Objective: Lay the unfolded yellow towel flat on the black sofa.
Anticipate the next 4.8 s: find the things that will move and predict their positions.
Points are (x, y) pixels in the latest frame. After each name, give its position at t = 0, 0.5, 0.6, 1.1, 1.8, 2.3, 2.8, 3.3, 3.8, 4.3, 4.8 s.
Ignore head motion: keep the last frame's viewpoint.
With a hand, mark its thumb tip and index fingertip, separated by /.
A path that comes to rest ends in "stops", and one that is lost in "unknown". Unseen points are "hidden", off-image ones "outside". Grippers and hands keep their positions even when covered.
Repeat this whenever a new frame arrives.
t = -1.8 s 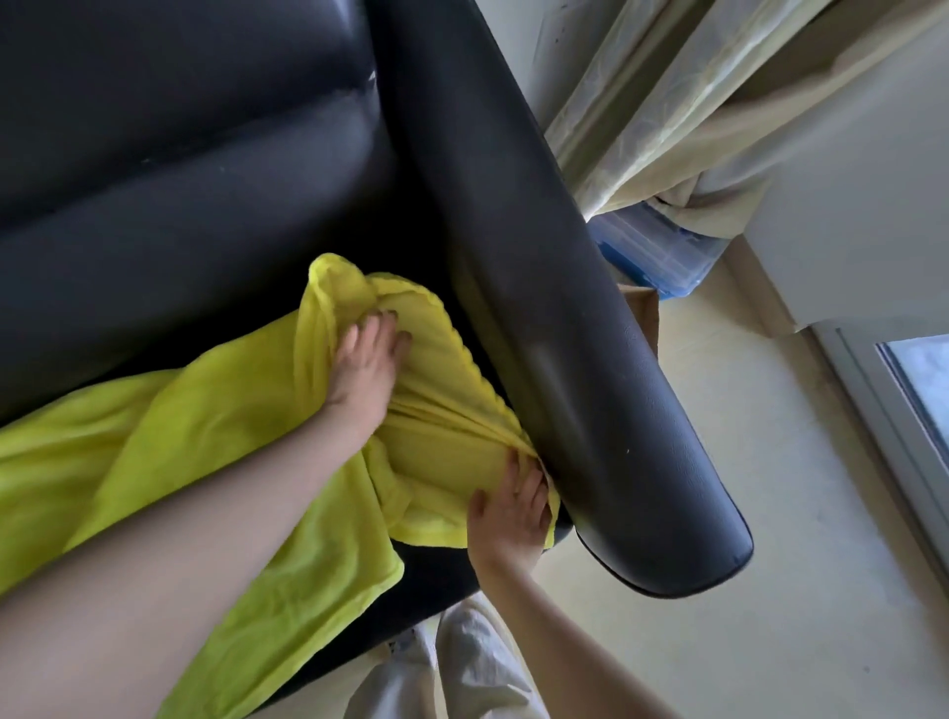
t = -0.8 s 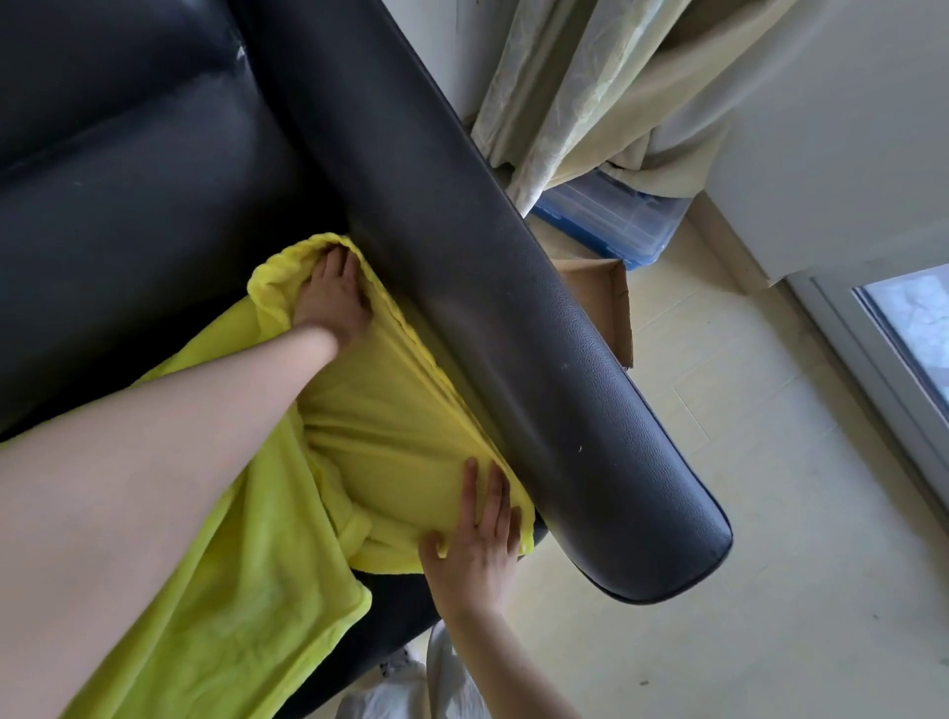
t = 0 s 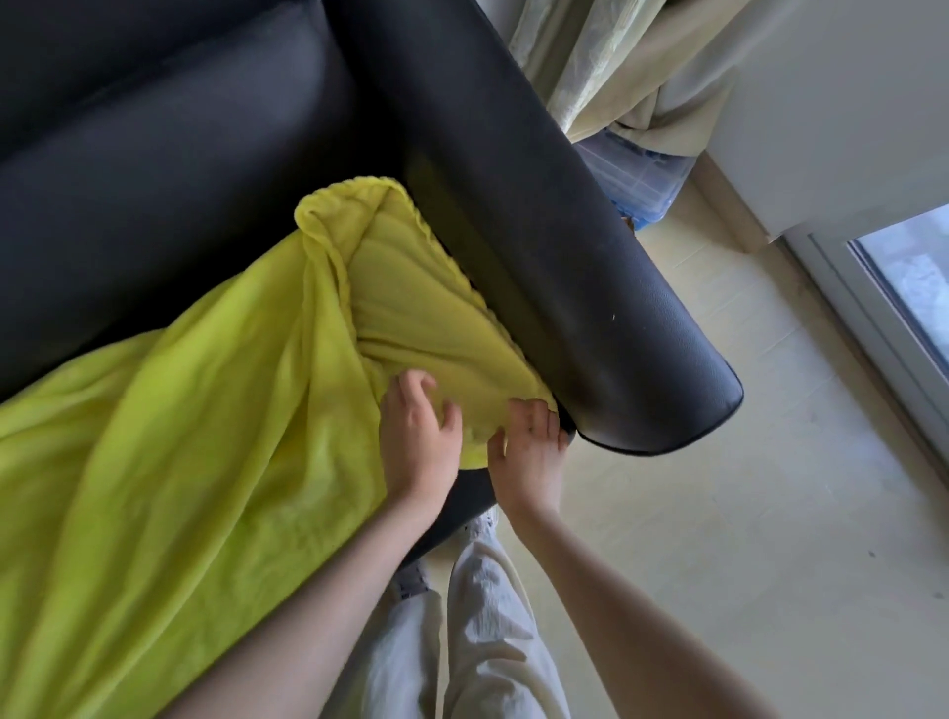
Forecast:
yellow towel: (237, 437) (225, 470) (230, 465) (222, 419) (190, 473) (203, 475) (202, 513) (129, 551) (29, 597) outside (22, 570)
left hand: (446, 400)/(433, 389) (407, 533)/(372, 503) (387, 513)/(376, 498) (149, 391)/(68, 352) (270, 461)/(278, 463) (274, 527)/(295, 526) (329, 574)/(336, 589) (188, 650)/(212, 624) (25, 633)/(56, 627) outside (111, 661)/(122, 648)
right hand: (503, 438)/(511, 413) (477, 467)/(474, 476) (475, 462)/(473, 468) (461, 469)/(459, 470) (474, 502)/(471, 498) (511, 463)/(512, 414) (506, 442)/(526, 386) (389, 430)/(371, 386) (251, 413)/(258, 402) outside (348, 507)/(348, 455)

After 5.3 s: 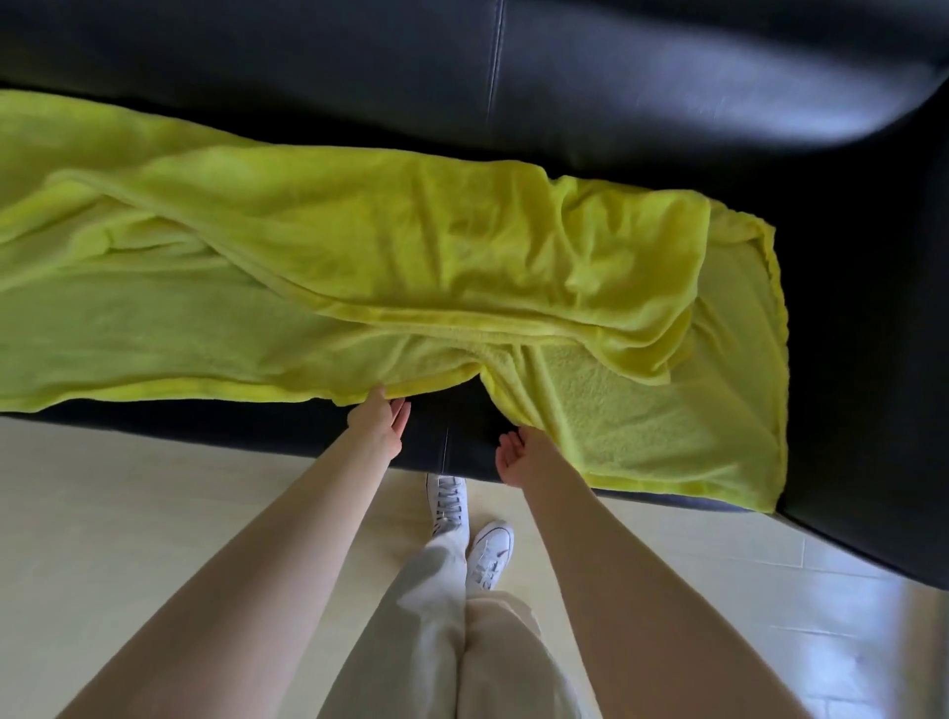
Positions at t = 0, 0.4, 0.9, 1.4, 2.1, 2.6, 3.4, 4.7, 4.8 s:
yellow towel: (378, 282) (369, 292) (388, 306) (397, 311) (456, 314) (483, 323) (341, 312) (192, 289) (175, 294)
left hand: (388, 381)/(393, 388) (346, 412)/(356, 423) (369, 428)/(369, 430) (353, 446)/(325, 451) (567, 465)/(576, 397) (565, 478)/(576, 399) (286, 449)/(307, 458) (157, 424)/(158, 429) (101, 420)/(59, 410)
right hand: (515, 424)/(507, 423) (546, 458)/(535, 472) (564, 489)/(561, 483) (602, 501)/(615, 502) (709, 422)/(759, 408) (717, 430)/(754, 412) (461, 478)/(456, 458) (325, 478)/(317, 475) (350, 472)/(372, 473)

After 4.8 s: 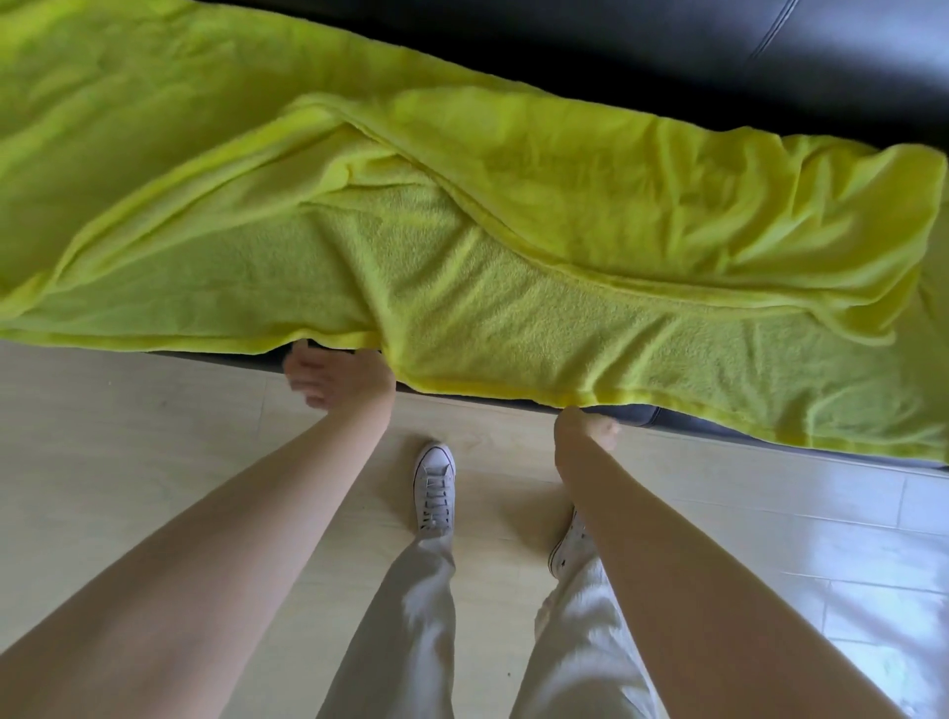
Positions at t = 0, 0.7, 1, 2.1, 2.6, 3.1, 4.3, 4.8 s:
yellow towel: (430, 230) (418, 229) (428, 227) (733, 272) (744, 256) (771, 258) (861, 264) (852, 285)
left hand: (347, 359)/(299, 348) (332, 360)/(286, 318) (443, 344)/(429, 299) (835, 304)/(847, 325) (851, 247)/(826, 281) (888, 381)/(859, 340) outside (909, 379)/(923, 361)
right hand: (578, 418)/(589, 421) (519, 419)/(517, 405) (517, 416)/(510, 415) (905, 358)/(909, 353) (893, 223)/(904, 246) outside outside outside

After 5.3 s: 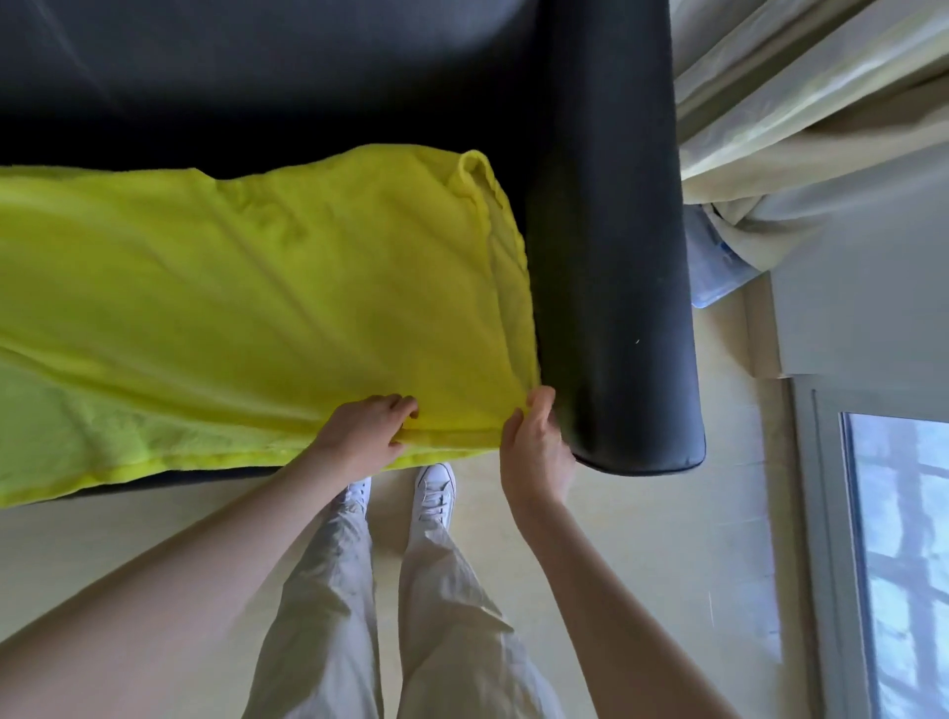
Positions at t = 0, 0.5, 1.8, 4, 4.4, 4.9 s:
yellow towel: (252, 326) (288, 327) (351, 328) (174, 329) (195, 323) (199, 332)
left hand: (406, 431)/(414, 403) (477, 290)/(472, 262) (500, 180)/(512, 163) (217, 443)/(221, 458) (267, 430)/(262, 452) (310, 453)/(301, 469)
right hand: (526, 411)/(534, 399) (524, 447)/(522, 433) (507, 441)/(538, 426) (557, 417)/(549, 417) (486, 398)/(500, 379) (520, 388)/(514, 363)

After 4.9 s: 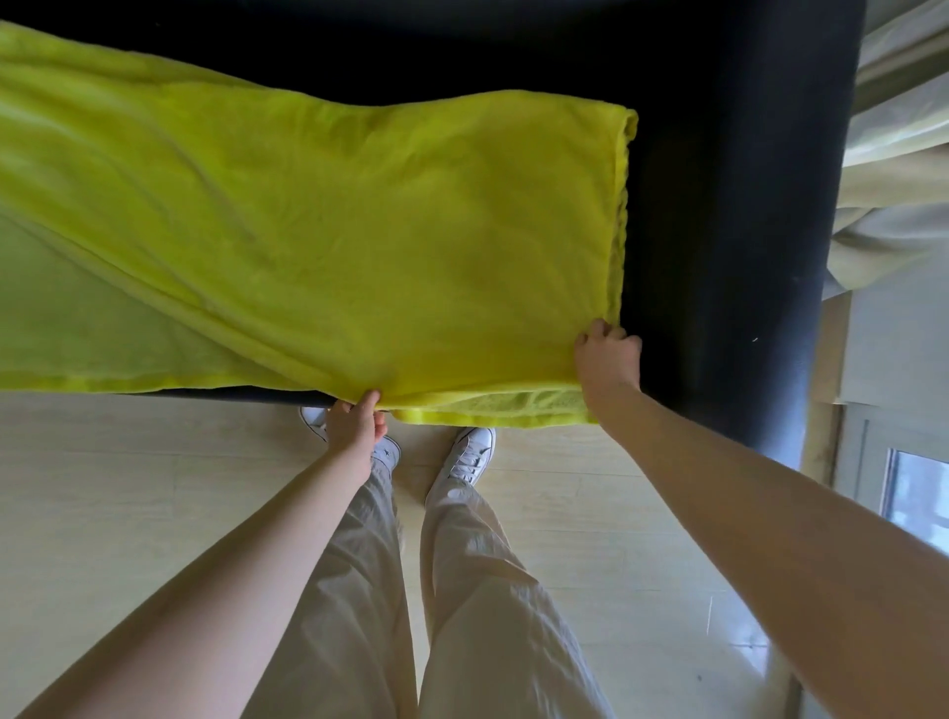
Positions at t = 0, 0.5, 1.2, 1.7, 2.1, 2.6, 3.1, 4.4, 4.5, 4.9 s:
yellow towel: (297, 252) (303, 253) (203, 236) (179, 215) (160, 210) (224, 237) (239, 228) (293, 224) (297, 224) (299, 212)
left hand: (378, 392)/(370, 406) (397, 395)/(388, 415) (219, 295)/(244, 324) (258, 92)/(256, 69) (243, 116)/(250, 106) (334, 153)/(347, 145) (389, 173)/(397, 176) (397, 77)/(376, 92) (418, 101)/(399, 107) (418, 97)/(412, 102)
right hand: (598, 363)/(595, 336) (590, 404)/(574, 396) (420, 227)/(424, 213) (416, 119)/(407, 115) (390, 200)/(397, 186) (451, 128)/(450, 113) (470, 175)/(481, 182) (634, 121)/(630, 87) (616, 139)/(612, 118) (641, 95)/(642, 63)

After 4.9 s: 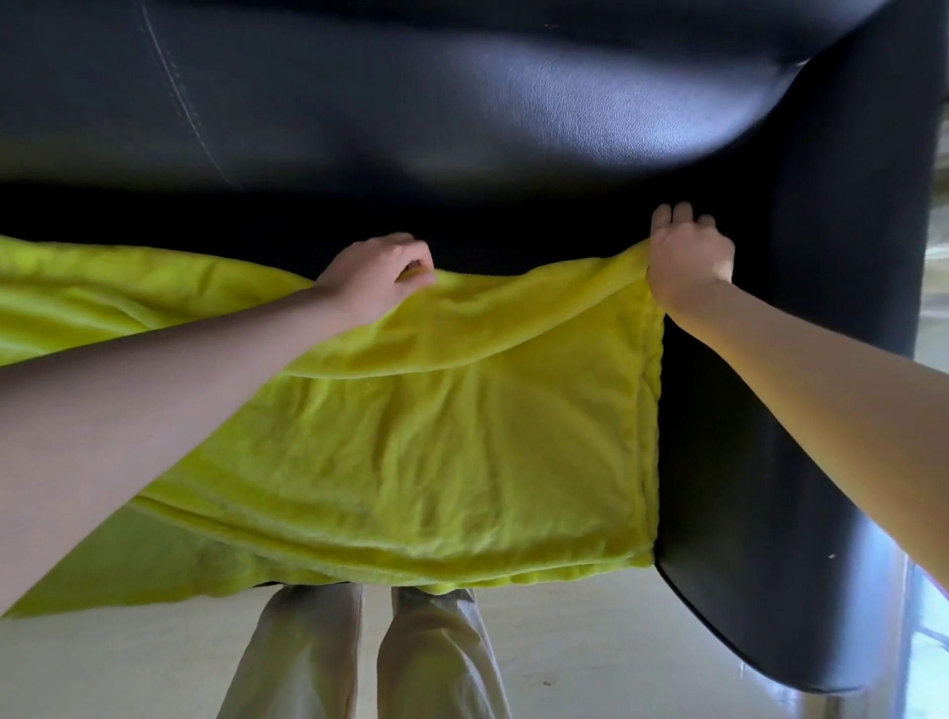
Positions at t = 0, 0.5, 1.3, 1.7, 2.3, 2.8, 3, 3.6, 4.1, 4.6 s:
yellow towel: (319, 422) (329, 422) (345, 415) (353, 414) (370, 425) (382, 426) (386, 430) (386, 419) (377, 419) (314, 427)
left hand: (435, 271)/(427, 270) (452, 260)/(422, 251) (440, 206)/(418, 206) (435, 200)/(420, 200) (479, 305)/(481, 249) (514, 337)/(503, 255) (526, 347)/(515, 266) (525, 455)/(548, 367) (520, 455)/(542, 367) (387, 277)/(391, 253)
right hand: (671, 251)/(669, 212) (666, 203)/(668, 217) (628, 251)/(638, 255) (681, 255)/(685, 214) (617, 400)/(632, 377) (643, 442)/(651, 412) (632, 449)/(651, 424) (638, 517)/(651, 519) (628, 546)/(643, 505) (534, 401)/(535, 375)

